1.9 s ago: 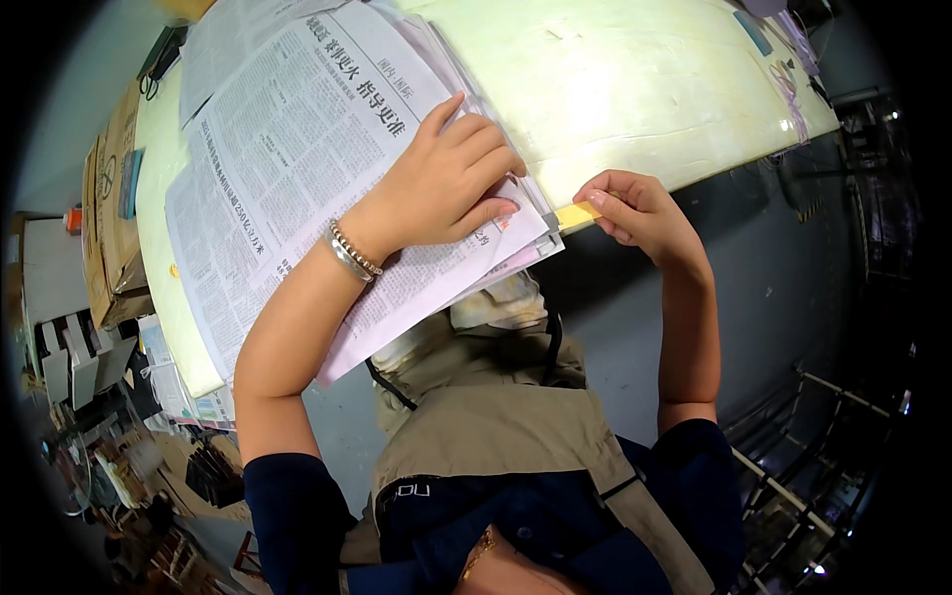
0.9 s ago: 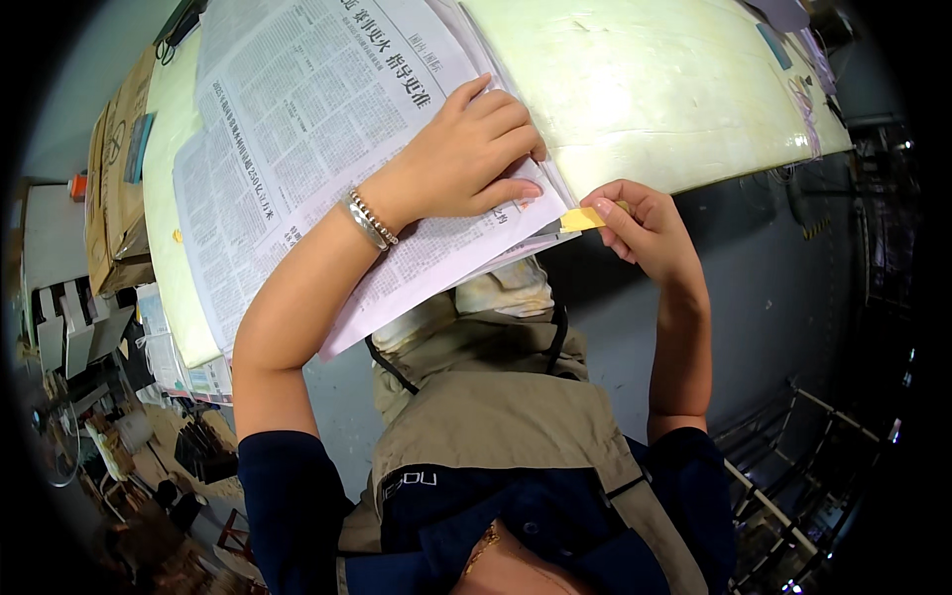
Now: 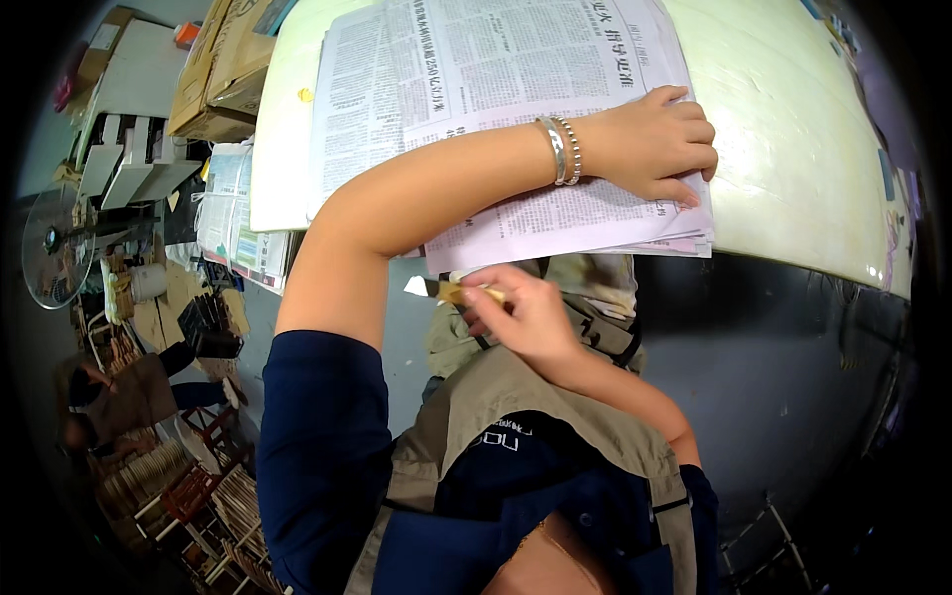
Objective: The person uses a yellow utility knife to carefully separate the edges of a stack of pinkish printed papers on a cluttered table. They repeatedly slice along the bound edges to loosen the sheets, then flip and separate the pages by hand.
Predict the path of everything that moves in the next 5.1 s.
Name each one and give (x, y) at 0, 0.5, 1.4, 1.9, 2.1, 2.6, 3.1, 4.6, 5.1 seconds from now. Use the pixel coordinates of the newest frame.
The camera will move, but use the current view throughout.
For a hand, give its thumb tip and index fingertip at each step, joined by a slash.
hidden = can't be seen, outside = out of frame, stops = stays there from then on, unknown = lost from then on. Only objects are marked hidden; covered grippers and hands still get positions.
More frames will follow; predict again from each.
yellow utility knife: (451, 292) (685, 333) (691, 64) outside outside outside outside (750, 257) (745, 254)
newspaper sheets with bold headline: (506, 97) (575, 90) (542, 77) outside outside outside outside outside outside
pinkish newspaper sheets with color photo: hidden hidden hidden (498, 110) (498, 110) (498, 110) (498, 110) (518, 106) (516, 107)
left hand: (693, 201)/(702, 174) (654, 160)/(672, 166) outside outside outside outside outside (653, 197)/(681, 183) (663, 231)/(680, 196)
right hand: (468, 295)/(466, 288) (691, 335)/(685, 324) (677, 75)/(675, 56) outside outside outside outside (741, 274)/(756, 246) (736, 272)/(751, 242)

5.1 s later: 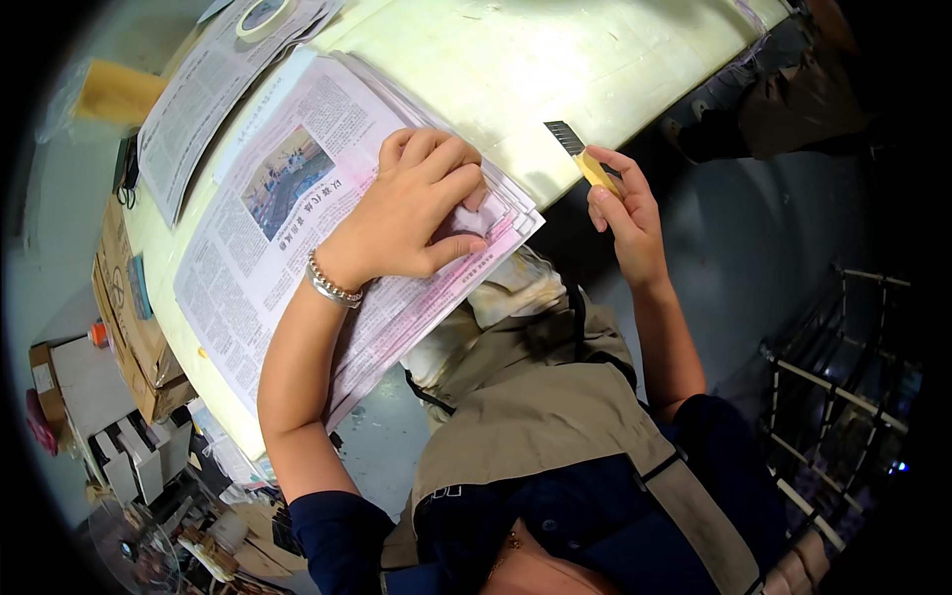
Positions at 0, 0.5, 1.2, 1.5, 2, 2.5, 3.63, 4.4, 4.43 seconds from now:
yellow utility knife: (591, 168) (594, 168) (591, 173) (587, 173) (535, 162) (557, 146) (570, 140) (560, 140) (560, 141)
pinkish newspaper sheets with color photo: (327, 235) (315, 249) (308, 245) (300, 251) (301, 248) (315, 245) (318, 238) stops
left hand: (485, 242)/(472, 201) (415, 222)/(414, 201) (408, 205)/(381, 199) (368, 198)/(353, 185) (351, 188)/(340, 175) (445, 209)/(457, 180) (466, 234)/(418, 165) (448, 239)/(453, 218) (454, 241)/(455, 220)
right hand: (596, 192)/(588, 152) (598, 192)/(590, 151) (597, 196)/(589, 156) (597, 196)/(586, 159) (525, 219)/(505, 194) (529, 202)/(521, 177) (544, 184)/(538, 167) (539, 189)/(531, 168) (538, 189)/(531, 168)

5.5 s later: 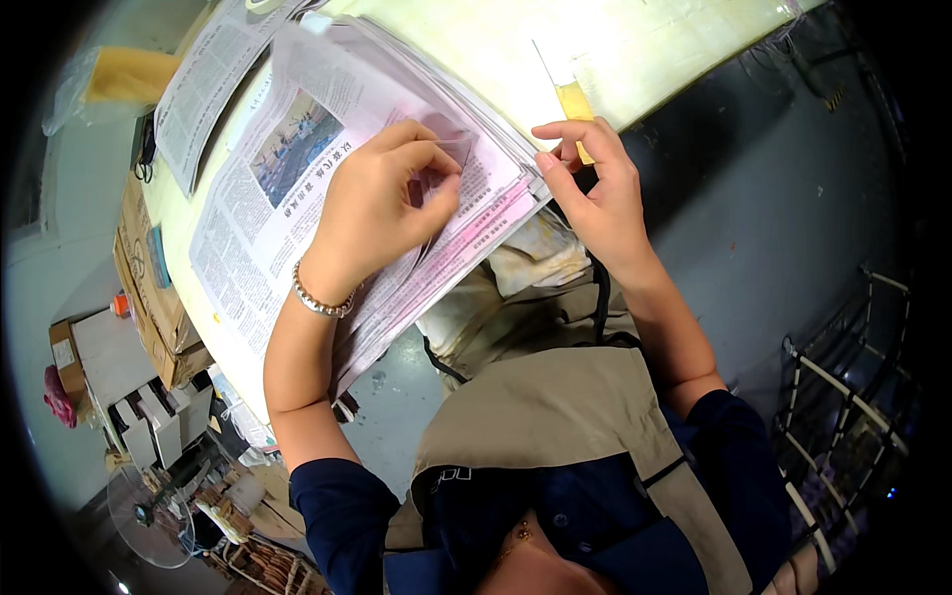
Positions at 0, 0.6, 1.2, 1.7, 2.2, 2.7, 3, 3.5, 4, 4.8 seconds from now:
yellow utility knife: (573, 103) (576, 102) (574, 104) (578, 103) (576, 103) (577, 104) (575, 102) (593, 103) (568, 93) (518, 84)
pinkish newspaper sheets with color photo: (330, 201) (326, 193) (330, 199) (329, 200) (334, 200) (329, 197) (327, 198) (329, 198) (329, 198) (296, 208)
left hand: (455, 189)/(445, 174) (464, 197)/(463, 166) (457, 184)/(443, 163) (439, 180)/(445, 157) (464, 207)/(462, 175) (446, 173)/(431, 167) (452, 173)/(431, 165) (454, 185)/(463, 152) (458, 195)/(451, 175) (420, 240)/(471, 179)
right hand: (547, 157)/(540, 133) (551, 155)/(544, 133) (550, 156)/(543, 135) (552, 155)/(545, 134) (552, 154)/(544, 133) (552, 154)/(548, 133) (551, 153)/(544, 135) (559, 156)/(552, 134) (539, 148)/(528, 131) (506, 115)/(484, 105)

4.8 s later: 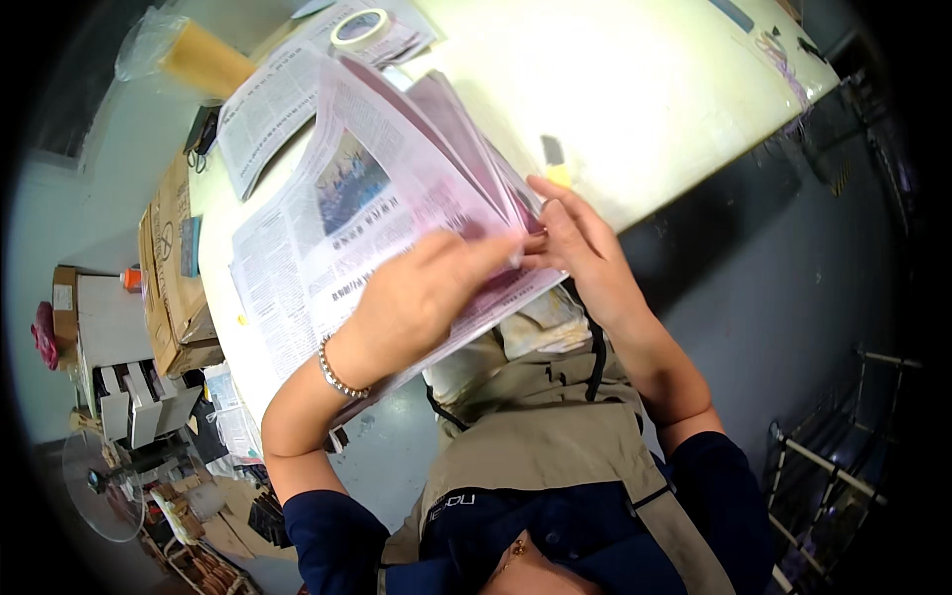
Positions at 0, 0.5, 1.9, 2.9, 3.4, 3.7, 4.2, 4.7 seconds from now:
yellow utility knife: (559, 176) (545, 150) (605, 239) (616, 264) (604, 292) (603, 296) (603, 287) (597, 280)
pinkish newspaper sheets with color photo: (369, 238) (360, 249) (392, 257) stops
left hand: (465, 286)/(517, 245) (490, 361)/(513, 351) (513, 271)/(538, 251) (503, 273)/(513, 265) (511, 271)/(520, 268) (518, 271)/(524, 270) (521, 271)/(516, 272) (530, 282)/(531, 266)
right hand: (548, 201)/(529, 188) (473, 217)/(513, 149) (541, 306)/(584, 234) (629, 292)/(625, 242) (631, 299)/(612, 289) (631, 291)/(612, 287) (622, 276)/(604, 284) (607, 261)/(593, 272)

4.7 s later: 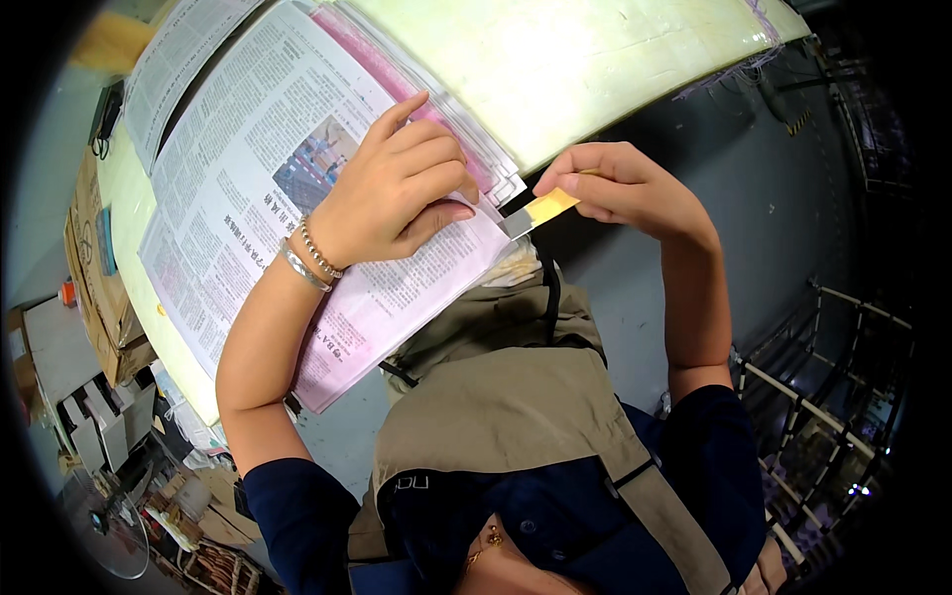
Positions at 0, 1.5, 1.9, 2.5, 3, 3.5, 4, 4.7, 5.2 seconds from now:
yellow utility knife: (547, 207) (528, 237) (492, 276) (359, 396) (596, 267) (533, 172) (529, 172) (529, 163) (533, 162)
pinkish newspaper sheets with color photo: (297, 204) (303, 231) (304, 233) (305, 231) (298, 212) (299, 206) stops
left hand: (464, 214)/(463, 195) (474, 201)/(462, 185) (472, 198)/(463, 188) (454, 192)/(465, 181) (408, 220)/(413, 213) (417, 215)/(424, 213) (425, 230)/(421, 208) (409, 217)/(423, 206) (403, 222)/(419, 207)
right hand: (560, 184)/(541, 197) (543, 223)/(523, 228) (509, 268)/(493, 270) (373, 397)/(360, 391) (620, 275)/(599, 254) (484, 258)/(508, 207) (505, 240)/(517, 203) (499, 235)/(517, 201) (500, 234)/(521, 204)

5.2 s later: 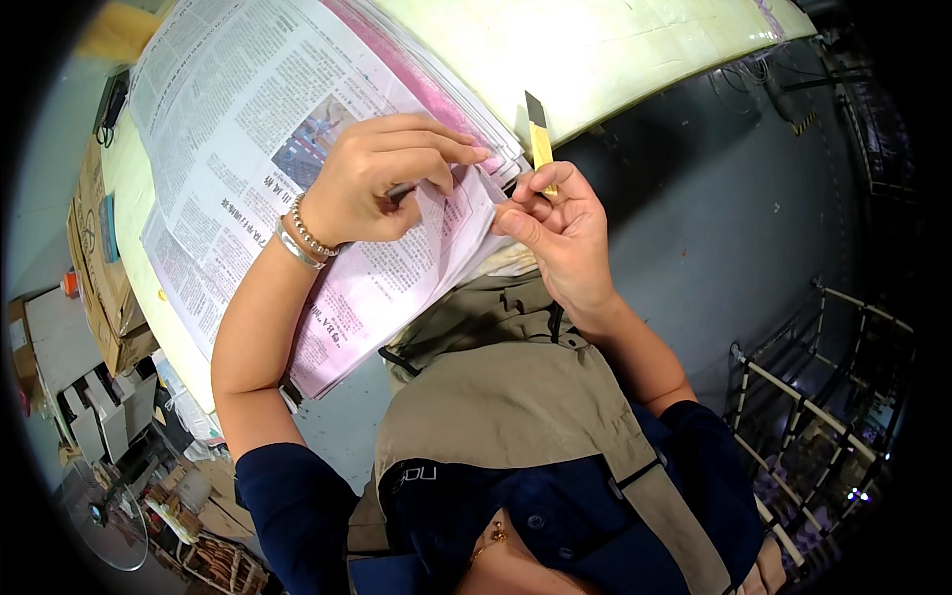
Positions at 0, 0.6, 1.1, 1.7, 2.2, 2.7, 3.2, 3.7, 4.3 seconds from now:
yellow utility knife: (540, 144) (555, 150) (550, 151) (570, 160) (581, 207) (558, 202) (551, 220) (532, 226) (530, 228)
pinkish newspaper sheets with color photo: (297, 184) (298, 185) (299, 184) (306, 185) (308, 187) (312, 189) (312, 192) (310, 199) (310, 200)
left hand: (408, 204)/(425, 189) (416, 200)/(423, 186) (429, 216)/(418, 184) (453, 233)/(460, 197) (451, 236)/(481, 229) (459, 235)/(486, 215) (472, 226)/(499, 206) (477, 215)/(503, 203) (472, 203)/(498, 198)
right hand: (506, 217)/(528, 186) (493, 240)/(524, 193) (497, 234)/(527, 197) (555, 221)/(540, 194) (624, 202)/(594, 192) (586, 174)/(563, 185) (567, 201)/(551, 211) (552, 207)/(534, 214) (549, 211)/(529, 216)

